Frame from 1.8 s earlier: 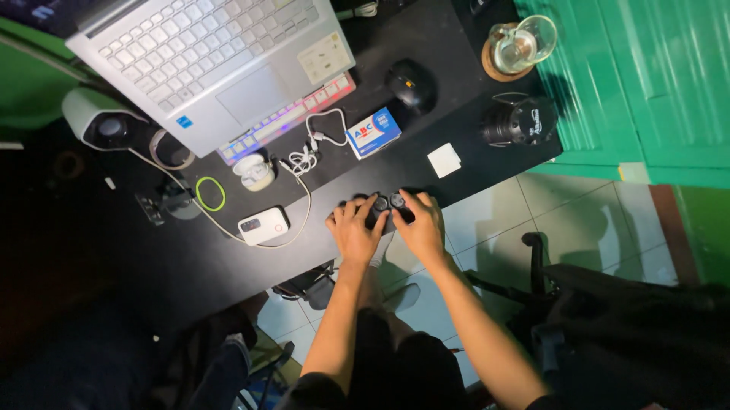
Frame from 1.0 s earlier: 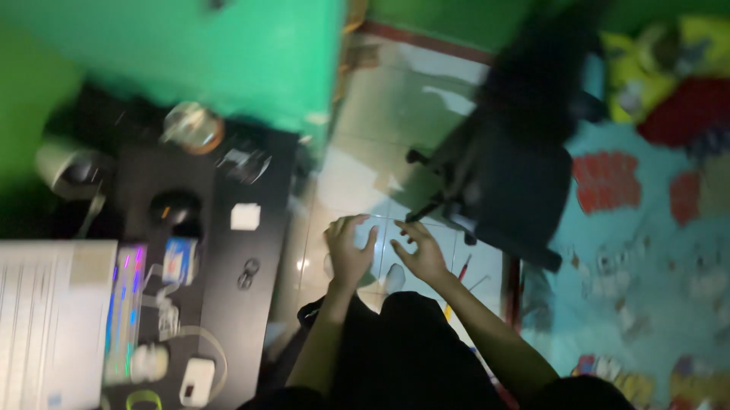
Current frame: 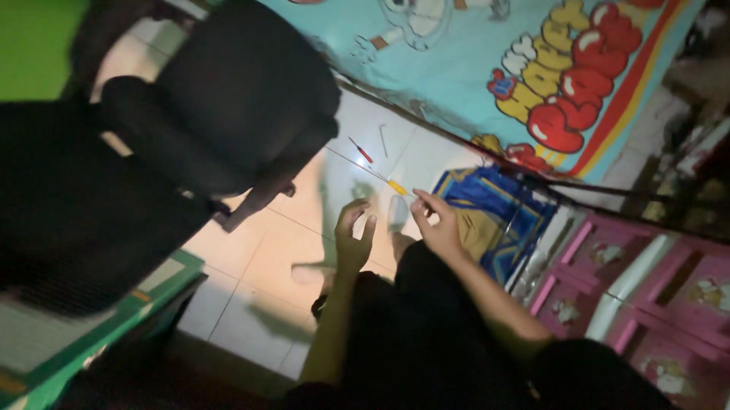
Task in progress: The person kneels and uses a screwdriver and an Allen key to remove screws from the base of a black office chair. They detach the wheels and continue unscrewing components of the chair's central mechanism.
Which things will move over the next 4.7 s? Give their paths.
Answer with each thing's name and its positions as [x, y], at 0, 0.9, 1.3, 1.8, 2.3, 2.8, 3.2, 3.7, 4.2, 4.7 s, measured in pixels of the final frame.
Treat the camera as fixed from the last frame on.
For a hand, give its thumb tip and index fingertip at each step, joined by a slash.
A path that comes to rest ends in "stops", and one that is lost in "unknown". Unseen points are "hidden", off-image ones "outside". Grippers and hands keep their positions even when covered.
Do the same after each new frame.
L-shaped Allen key: [382, 140] [382, 140] [388, 140] [392, 125] [397, 115] [415, 160] [390, 183] [350, 203] [341, 193] [339, 188]
black office chair: [160, 142] [160, 142] [160, 142] [160, 142] [160, 142] [160, 142] [160, 142] [160, 142] [202, 154] [204, 150]
left hand: [372, 220]/[367, 206] [395, 111]/[390, 103] [392, 111]/[389, 104] [392, 106]/[390, 102] [389, 103]/[388, 99] [409, 132]/[412, 128] [380, 175]/[384, 175] [275, 241]/[282, 235] [133, 219]/[108, 232] [159, 239]/[136, 240]
right hand: [414, 207]/[414, 192] [406, 110]/[407, 104] [393, 114]/[396, 113] [396, 115]/[398, 113] [399, 105]/[403, 101] [430, 141]/[431, 139] [406, 186]/[407, 182] [321, 231]/[313, 229] [311, 211]/[305, 211] [306, 202]/[300, 199]

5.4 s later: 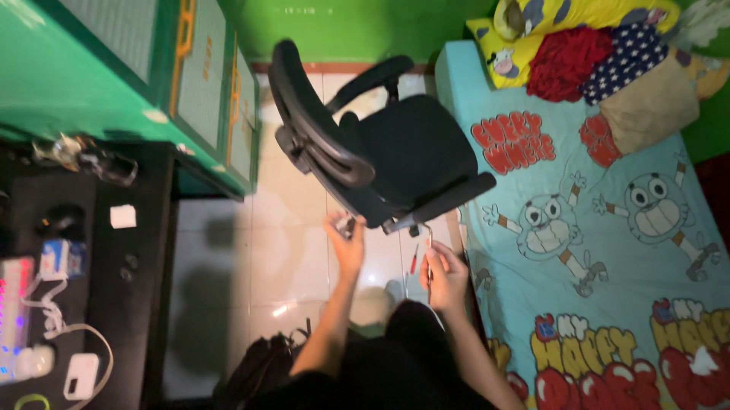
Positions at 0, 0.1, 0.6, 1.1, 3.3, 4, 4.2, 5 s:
L-shaped Allen key: [430, 260] [432, 254] [431, 264] [427, 264] [407, 218] [445, 275] [450, 269] [494, 214]
black office chair: [376, 154] [375, 147] [386, 155] [393, 153] [434, 190] [428, 182] [443, 179] [453, 175]
left hand: [361, 217]/[338, 211] [349, 204]/[331, 198] [355, 198]/[335, 188] [345, 188]/[308, 183] [337, 187]/[328, 181] [412, 260]/[407, 243] [429, 252]/[433, 238] [451, 238]/[454, 208]
right hand: [428, 251]/[424, 243] [431, 253]/[426, 244] [431, 249]/[423, 242] [426, 247]/[418, 240] [413, 208]/[401, 201] [456, 272]/[448, 268] [467, 264]/[460, 255] [516, 204]/[504, 202]

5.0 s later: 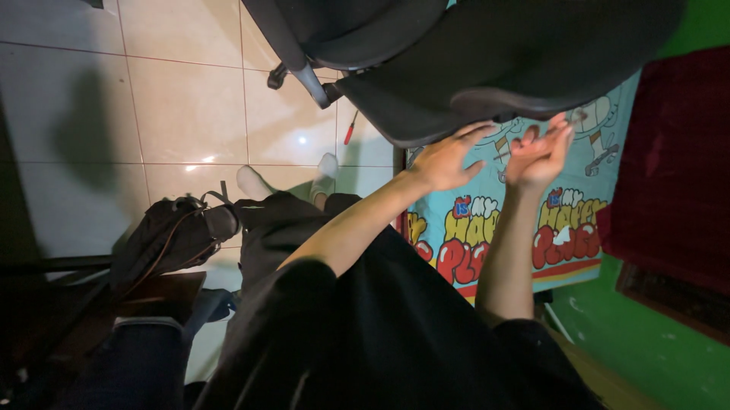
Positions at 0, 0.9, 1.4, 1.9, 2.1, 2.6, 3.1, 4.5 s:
L-shaped Allen key: [538, 138] [501, 165] [487, 160] [509, 146] [499, 159] [458, 160] [450, 142] [469, 141]
black office chair: [445, 57] [497, 37] [495, 33] [501, 33] [496, 23] [471, 7] [478, 36] [595, 100]
left hand: [483, 165]/[495, 125] [432, 139]/[431, 125] [410, 120]/[414, 107] [424, 102]/[428, 98] [447, 97]/[436, 98] [465, 72]/[443, 69] [438, 74]/[441, 88] [493, 170]/[515, 151]
right hand: [573, 130]/[559, 125] [509, 166]/[506, 158] [492, 166]/[483, 162] [515, 153]/[502, 152] [510, 152]/[495, 150] [483, 134]/[470, 129] [470, 114]/[459, 104] [487, 137]/[471, 126]

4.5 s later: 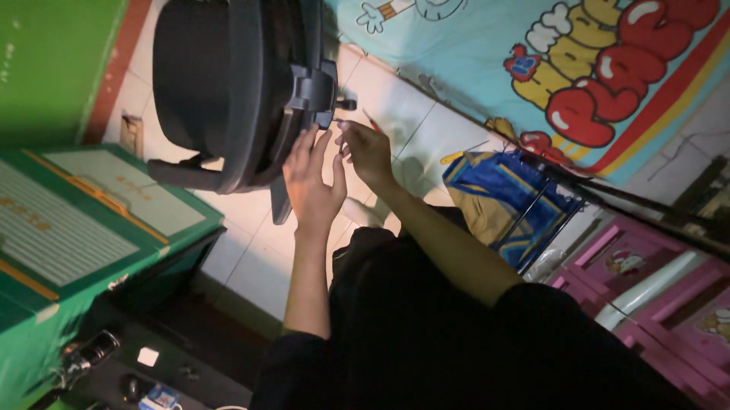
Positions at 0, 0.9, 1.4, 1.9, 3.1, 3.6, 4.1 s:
L-shaped Allen key: [342, 139] [339, 150] [346, 159] [355, 163] [370, 147] [362, 145] [360, 156]
left hand: [337, 155]/[327, 131] [342, 167]/[339, 150] [350, 197]/[338, 191] [343, 195]/[347, 201] [365, 179]/[353, 143] [378, 179]/[368, 156] [355, 161]/[342, 151]
right hand: [343, 125]/[336, 127] [344, 124]/[338, 123] [354, 122]/[341, 152] [367, 129]/[353, 161] [353, 157]/[352, 161] [366, 159]/[358, 159] [349, 191]/[343, 185]

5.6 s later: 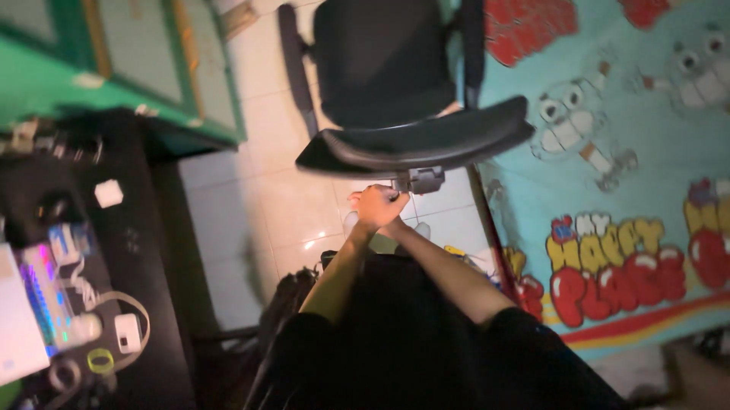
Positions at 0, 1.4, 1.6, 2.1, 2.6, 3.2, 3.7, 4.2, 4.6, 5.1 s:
L-shaped Allen key: hidden hidden [401, 199] [410, 201] [410, 198] [444, 200] [444, 196] [405, 192] [393, 186] [378, 179]
black office chair: [394, 102] [411, 114] [409, 118] [396, 119] [402, 109] [406, 109] [409, 101] [390, 121] [390, 124] [384, 121]
left hand: [406, 196]/[393, 202] [414, 206]/[403, 200] [411, 208]/[401, 201] [402, 204]/[401, 194] [409, 196]/[406, 195] [421, 196]/[421, 197] [412, 187]/[404, 178] [405, 185]/[405, 179] [399, 193]/[390, 174] [333, 186]/[339, 177]
right hand: [358, 206]/[358, 193] [378, 200]/[375, 197] [385, 204]/[383, 200] [422, 207]/[420, 204] [441, 188]/[432, 192] [502, 195]/[483, 198] [500, 201]/[478, 196] [428, 193]/[415, 193] [332, 188]/[342, 192] [337, 183]/[338, 164]

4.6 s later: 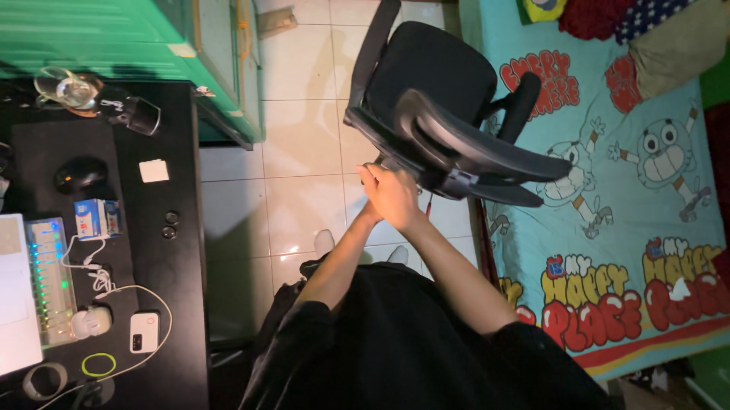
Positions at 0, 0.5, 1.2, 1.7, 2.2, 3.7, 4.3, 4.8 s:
L-shaped Allen key: [410, 185] [397, 175] [392, 183] [382, 186] [384, 184] [420, 171] [427, 150] [434, 144]
black office chair: [439, 120] [441, 114] [441, 114] [441, 114] [441, 114] [472, 97] [428, 74] [432, 74]
left hand: [405, 195]/[399, 175] [347, 172]/[353, 165] [372, 172]/[377, 173] [369, 174]/[373, 174] [357, 175]/[357, 166] [396, 140]/[384, 141] [391, 123]/[372, 127] [393, 128]/[382, 128]
right hand: [360, 171]/[366, 178] [361, 168]/[364, 150] [390, 181]/[381, 175] [384, 177]/[373, 173] [421, 186]/[408, 180] [507, 128]/[496, 126] [409, 147]/[400, 150] [415, 147]/[405, 152]

